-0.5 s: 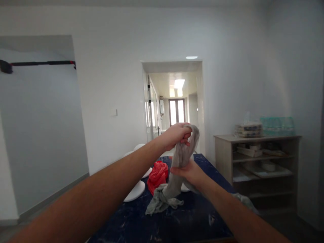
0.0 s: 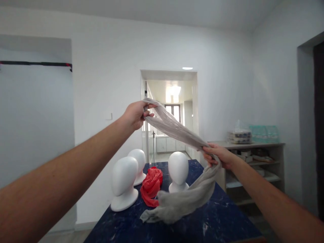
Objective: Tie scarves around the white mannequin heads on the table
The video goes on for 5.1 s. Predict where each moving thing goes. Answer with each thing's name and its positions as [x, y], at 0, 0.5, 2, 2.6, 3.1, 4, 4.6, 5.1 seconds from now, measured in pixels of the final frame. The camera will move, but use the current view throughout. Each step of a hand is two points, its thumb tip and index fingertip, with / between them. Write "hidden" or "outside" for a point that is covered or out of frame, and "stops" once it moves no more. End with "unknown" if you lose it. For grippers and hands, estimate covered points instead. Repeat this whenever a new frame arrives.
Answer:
gray scarf: [195, 145] [205, 151] [164, 177] [192, 153] [187, 149] [195, 177] [205, 192] [203, 196]
left hand: [152, 105]/[153, 103] [166, 108]/[171, 104] [182, 125]/[183, 128] [158, 144]/[160, 142] [161, 155]/[163, 154] [164, 177]/[164, 177] [177, 192]/[180, 191] [173, 192]/[176, 184]
right hand: [203, 149]/[200, 152] [213, 151]/[207, 156] [158, 176]/[154, 172] [209, 155]/[213, 162] [204, 143]/[208, 151] [186, 160]/[190, 166] [183, 178]/[184, 183] [184, 192]/[182, 189]

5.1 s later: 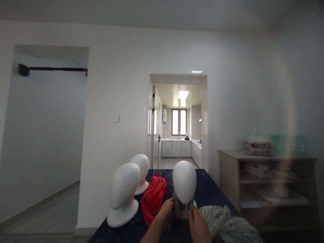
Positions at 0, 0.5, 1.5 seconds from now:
left hand: [178, 209]/[182, 199] [185, 210]/[185, 205] [188, 210]/[184, 202]
right hand: [191, 211]/[188, 206] [186, 211]/[186, 209] [182, 219]/[180, 208]

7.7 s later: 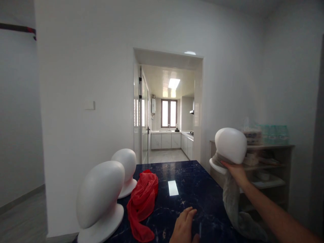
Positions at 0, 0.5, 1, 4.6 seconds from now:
gray scarf: hidden hidden [211, 182] [217, 189]
white mannequin head: hidden hidden [194, 160] [201, 164]
coral red scarf: [143, 202] [143, 202] [143, 202] [121, 225]

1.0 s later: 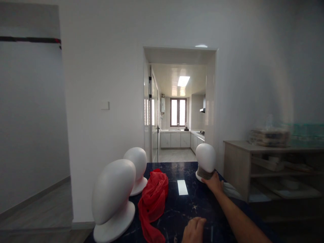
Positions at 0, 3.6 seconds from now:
gray scarf: [225, 186] [234, 196]
white mannequin head: [206, 161] [214, 167]
coral red scarf: [153, 201] [131, 224]
left hand: outside/[204, 220] [137, 226]/[139, 230]
right hand: [203, 177]/[214, 171] outside

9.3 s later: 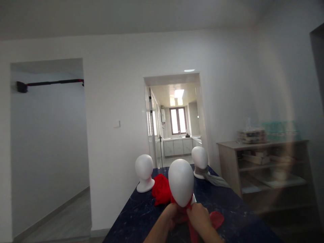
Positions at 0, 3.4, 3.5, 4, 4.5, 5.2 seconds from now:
white mannequin head: [181, 187] hidden hidden [213, 171] [207, 172] [208, 172]
coral red scarf: [191, 216] hidden hidden [220, 190] [217, 191] [225, 195]
left hand: [187, 208]/[185, 206] [182, 206]/[178, 193] [181, 206]/[178, 195] [181, 209]/[182, 203] [181, 209]/[182, 205] [167, 197]/[163, 195]

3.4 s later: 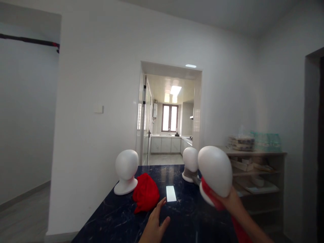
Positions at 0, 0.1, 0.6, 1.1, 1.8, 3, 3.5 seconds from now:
coral red scarf: hidden hidden [212, 199] [210, 200] [218, 206] stops
bright red scarf: [146, 193] [146, 193] [146, 193] [146, 193] [147, 191] [169, 209] [171, 212]
left hand: [168, 217]/[165, 199] [166, 216]/[164, 201] [165, 219]/[167, 211] [166, 220]/[167, 214] [150, 203]/[145, 200] [169, 204]/[170, 207] [158, 194]/[166, 198]

